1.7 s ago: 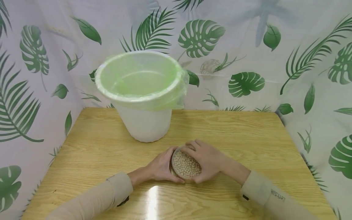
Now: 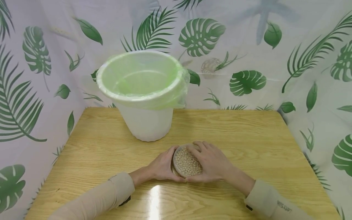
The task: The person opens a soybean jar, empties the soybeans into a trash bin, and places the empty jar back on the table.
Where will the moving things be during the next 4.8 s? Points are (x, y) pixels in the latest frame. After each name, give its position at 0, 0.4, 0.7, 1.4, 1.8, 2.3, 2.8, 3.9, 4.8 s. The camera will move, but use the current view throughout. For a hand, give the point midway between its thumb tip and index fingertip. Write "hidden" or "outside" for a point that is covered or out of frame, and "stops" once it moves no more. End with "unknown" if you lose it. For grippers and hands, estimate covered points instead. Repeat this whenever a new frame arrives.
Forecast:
translucent round lid: (189, 161) (189, 161) (189, 161) (189, 161) (189, 160) (200, 152) (222, 151) (222, 159) (223, 160)
right hand: (190, 157) (190, 158) (191, 158) (191, 157) (190, 157) (203, 148) (221, 148) (221, 155) (214, 149)

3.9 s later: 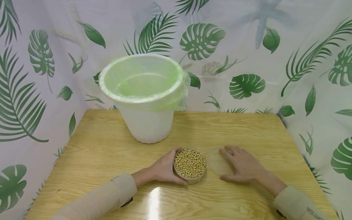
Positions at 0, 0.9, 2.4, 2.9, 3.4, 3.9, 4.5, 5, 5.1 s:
clear round plastic jar: (190, 167) (186, 166) (149, 133) (134, 97) (128, 67) (133, 65) (135, 68) (139, 70) (140, 71)
soybeans: (190, 164) (186, 163) (149, 131) (134, 93) (127, 63) (133, 62) (136, 67) (140, 71) (141, 71)
left hand: (190, 159) (187, 159) (153, 134) (138, 101) (133, 72) (138, 71) (139, 72) (141, 74) (141, 75)
right hand: (221, 157) (214, 151) (180, 99) (175, 95) stops

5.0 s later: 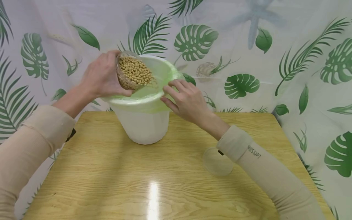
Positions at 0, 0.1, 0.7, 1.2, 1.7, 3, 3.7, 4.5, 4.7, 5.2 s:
clear round plastic jar: (134, 71) (134, 72) (134, 73) (134, 73) (133, 73) (132, 70) (131, 70) (132, 70) (131, 68) (129, 65)
soybeans: (135, 72) (135, 73) (135, 74) (136, 76) (136, 76) (135, 76) (134, 78) stops

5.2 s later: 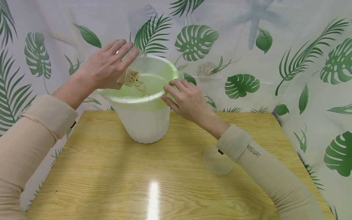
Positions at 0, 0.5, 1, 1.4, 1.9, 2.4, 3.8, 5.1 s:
clear round plastic jar: (130, 65) (130, 63) (128, 62) (126, 62) (127, 62) (124, 63) (103, 67) (139, 133)
left hand: (138, 72) (139, 71) (137, 69) (140, 65) (137, 66) (138, 66) (112, 72) (142, 132)

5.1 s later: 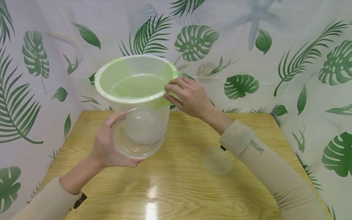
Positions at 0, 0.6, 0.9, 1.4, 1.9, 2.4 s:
clear round plastic jar: (139, 134) (161, 158) (168, 166) (175, 174) (182, 177) (185, 178)
left hand: (142, 132) (164, 155) (171, 163) (177, 169) (183, 171) (185, 171)

